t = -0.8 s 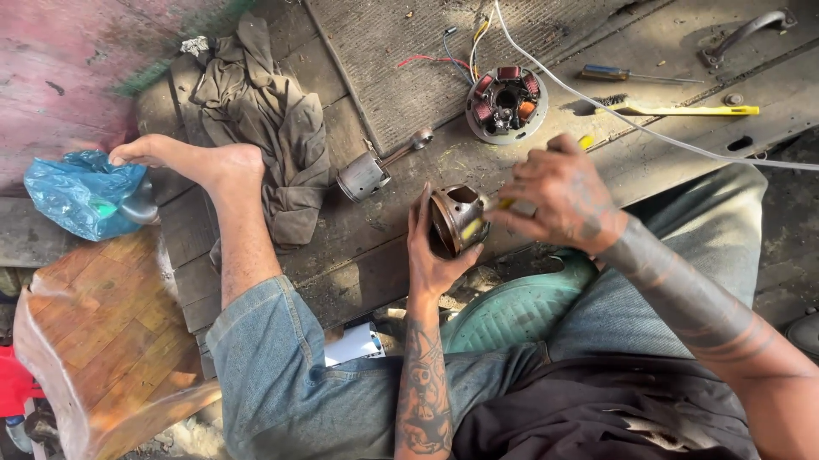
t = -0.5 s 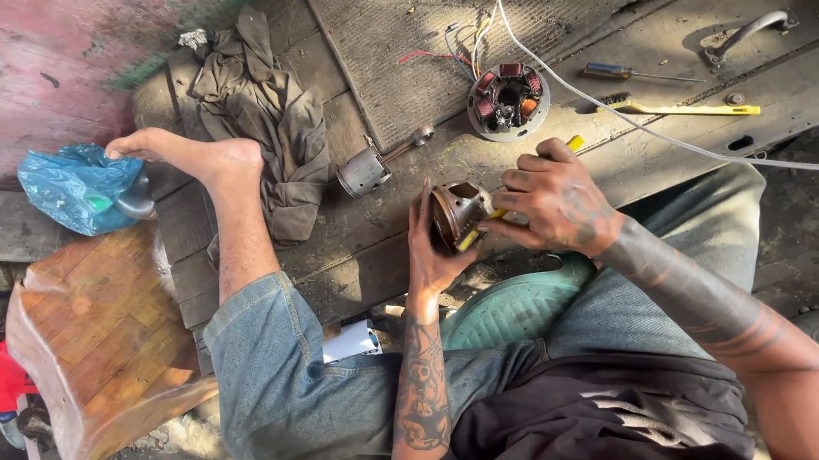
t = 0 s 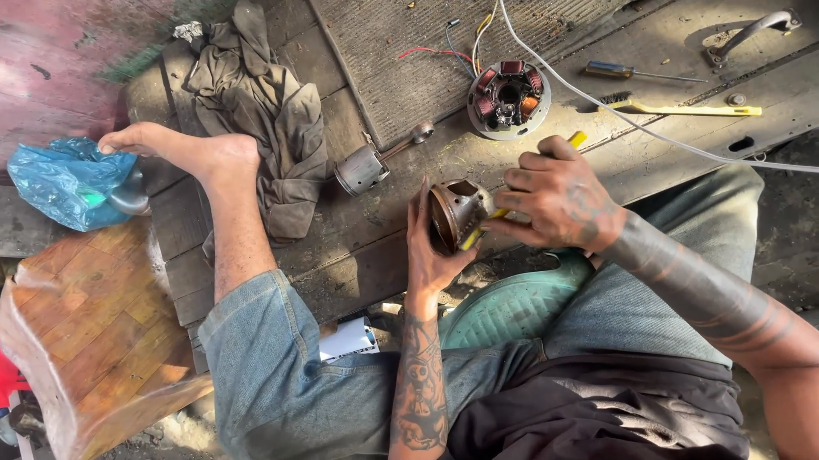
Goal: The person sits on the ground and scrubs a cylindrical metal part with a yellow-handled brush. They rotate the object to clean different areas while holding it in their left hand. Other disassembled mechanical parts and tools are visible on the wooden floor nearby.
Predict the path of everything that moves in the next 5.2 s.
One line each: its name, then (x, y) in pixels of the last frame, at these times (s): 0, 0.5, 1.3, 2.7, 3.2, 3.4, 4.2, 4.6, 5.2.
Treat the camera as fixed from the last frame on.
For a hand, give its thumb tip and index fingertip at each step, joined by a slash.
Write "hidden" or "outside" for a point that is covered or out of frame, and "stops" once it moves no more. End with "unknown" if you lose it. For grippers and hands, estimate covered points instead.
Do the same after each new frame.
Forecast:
yellow-handled brush: (522, 192) (527, 193) (526, 181) (524, 187) (522, 187) (531, 172) (516, 186) (527, 162) (516, 185)
right hand: (484, 225)/(505, 207) (485, 229)/(507, 209) (488, 215)/(508, 197) (486, 226)/(506, 206) (485, 225)/(504, 206) (493, 208)/(515, 190) (482, 225)/(502, 206) (491, 198)/(513, 183) (480, 220)/(498, 203)

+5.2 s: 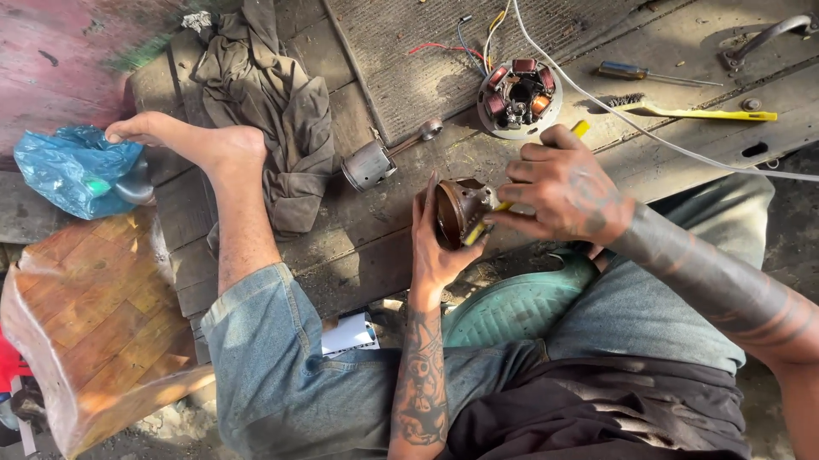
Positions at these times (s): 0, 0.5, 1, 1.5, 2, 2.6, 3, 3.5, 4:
yellow-handled brush: (526, 184) (524, 185) (531, 180) (538, 171) (535, 166) (532, 164) (531, 179) stops
right hand: (488, 218)/(507, 202) (485, 220)/(505, 203) (494, 209)/(518, 198) (494, 197)/(517, 191) (494, 190)/(517, 188) (489, 190)/(517, 186) (491, 202)/(518, 200) (488, 198)/(513, 198) (486, 202)/(511, 202)

